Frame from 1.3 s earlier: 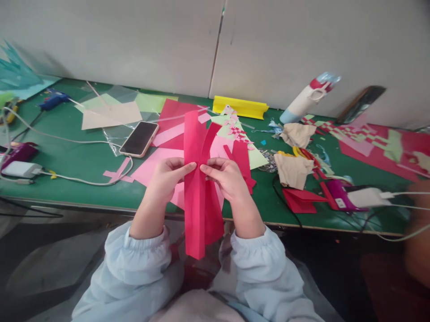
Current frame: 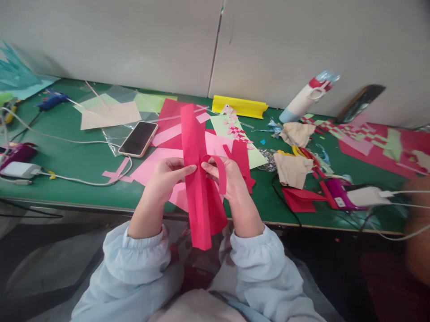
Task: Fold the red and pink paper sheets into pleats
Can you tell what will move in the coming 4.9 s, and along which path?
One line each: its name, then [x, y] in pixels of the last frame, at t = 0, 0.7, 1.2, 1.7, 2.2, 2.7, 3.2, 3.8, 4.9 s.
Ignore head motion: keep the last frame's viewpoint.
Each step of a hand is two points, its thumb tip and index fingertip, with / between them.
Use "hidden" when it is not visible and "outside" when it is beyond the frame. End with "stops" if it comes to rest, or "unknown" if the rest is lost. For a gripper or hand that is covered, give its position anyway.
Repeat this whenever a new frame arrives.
creased red paper sheet: [199, 177] [195, 172] [194, 164] [194, 162] [193, 159] [197, 155] [197, 150] [197, 145] [194, 139]
narrow red paper strip: [219, 164] [213, 167] [211, 163] [209, 165] [227, 167] [219, 167] [219, 172] [222, 173] [213, 177]

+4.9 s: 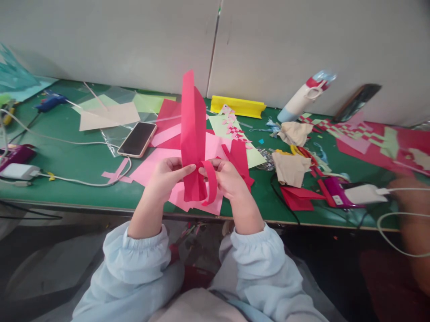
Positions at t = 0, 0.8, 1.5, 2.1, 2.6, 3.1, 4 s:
creased red paper sheet: [193, 139] [192, 137] [189, 133] [182, 133] stops
narrow red paper strip: [212, 176] [209, 175] [213, 179] [226, 178] [218, 178] [225, 183] [229, 185]
left hand: [199, 164]/[196, 164] [199, 165]/[196, 163] [199, 167]/[196, 162] [196, 163]/[193, 159] [201, 172]/[195, 159] [200, 168]/[193, 157] [200, 166]/[191, 156]

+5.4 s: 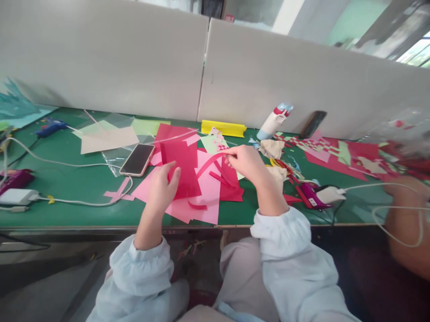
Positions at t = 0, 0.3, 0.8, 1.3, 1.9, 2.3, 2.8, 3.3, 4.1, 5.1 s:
narrow red paper strip: [201, 171] [190, 188] [201, 179] [226, 169] [199, 186] [202, 186] [203, 181] [204, 182] [197, 180] [194, 176]
left hand: [178, 168]/[177, 164] [200, 175]/[199, 183] [205, 183]/[202, 191] [204, 191]/[203, 197] [203, 177]/[203, 182] [206, 192]/[205, 184] [202, 181]/[195, 180] [200, 179]/[198, 184] [185, 172]/[181, 177] [177, 171]/[172, 173]
right hand: [230, 157]/[220, 157] [210, 163]/[200, 154] [207, 157]/[212, 166] [244, 142]/[245, 150] [205, 185]/[197, 175] [205, 187]/[201, 181] [208, 183]/[213, 187] [207, 184]/[213, 188] [210, 183]/[212, 188] [212, 181]/[215, 181]

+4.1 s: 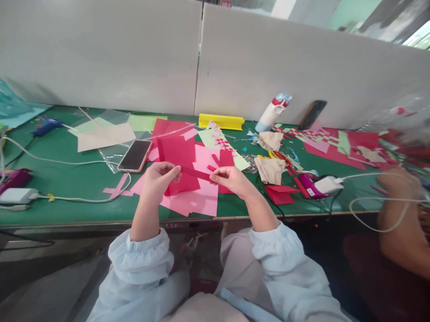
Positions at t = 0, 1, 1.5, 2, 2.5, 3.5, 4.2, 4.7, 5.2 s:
narrow red paper strip: [195, 174] [191, 170] [192, 171] [199, 185] [221, 164] hidden hidden hidden hidden
left hand: [182, 167]/[178, 171] [173, 165]/[170, 167] [172, 166]/[169, 167] [180, 176]/[177, 181] [176, 171]/[174, 175] [165, 178]/[160, 177] [166, 175]/[171, 179] [163, 175]/[167, 179] [163, 174]/[165, 178]
right hand: [208, 177]/[210, 181] [209, 174]/[213, 174] [209, 177]/[216, 178] [213, 190]/[218, 192] [230, 173]/[232, 174] [191, 178]/[195, 183] [170, 181]/[174, 193] [176, 184]/[174, 180] [183, 183]/[183, 181]

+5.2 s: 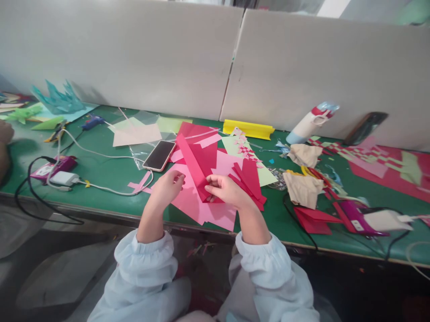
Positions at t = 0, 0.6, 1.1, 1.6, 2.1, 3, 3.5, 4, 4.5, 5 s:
creased red paper sheet: [199, 166] [196, 184] [203, 193] [229, 163] [264, 128] [275, 141] [282, 143] [285, 146] [282, 146] [262, 148]
pink paper sheet: [220, 207] [220, 207] [220, 207] [220, 207] [220, 207] [220, 207] [219, 188] [226, 192] [217, 200] [198, 203]
left hand: [183, 176]/[184, 180] [175, 174]/[173, 176] [164, 171]/[160, 164] [177, 183]/[175, 183] [197, 198]/[187, 184] [194, 194]/[186, 182] [193, 193]/[191, 182] [201, 189]/[196, 180] [192, 201]/[189, 198] [170, 204]/[167, 200]
right hand: [202, 188]/[202, 187] [212, 206]/[217, 208] [227, 208]/[235, 211] [257, 167]/[256, 167] [287, 156]/[283, 159] [295, 157]/[291, 158] [300, 158]/[296, 158] [303, 160]/[293, 157] [296, 159]/[291, 159] [278, 157]/[274, 159]

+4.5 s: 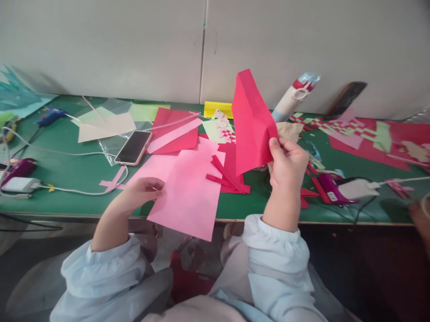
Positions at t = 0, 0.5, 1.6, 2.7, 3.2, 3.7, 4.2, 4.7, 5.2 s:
creased red paper sheet: [253, 124] [229, 127] [162, 134] [163, 128] stops
pink paper sheet: [190, 191] [164, 196] [80, 146] [149, 166] [158, 166] [157, 166] [157, 167] [160, 167] [174, 165]
bunch of folded red paper strips: [226, 177] [226, 177] [226, 177] [226, 177] [226, 177] [212, 185] [212, 186] [240, 167] [263, 180]
left hand: [169, 193]/[166, 190] [142, 200]/[141, 195] [87, 162]/[76, 159] [147, 157]/[138, 153] [154, 157]/[145, 153] [154, 157]/[146, 153] [155, 157]/[147, 154] [159, 160]/[151, 158] [201, 183]/[196, 184]
right hand: [272, 138]/[268, 138] [254, 138]/[252, 140] [189, 139]/[191, 140] [221, 194]/[223, 178] [224, 190]/[223, 180] [227, 192]/[221, 182] [227, 193]/[219, 179] [246, 172]/[243, 160] [219, 168]/[223, 173]

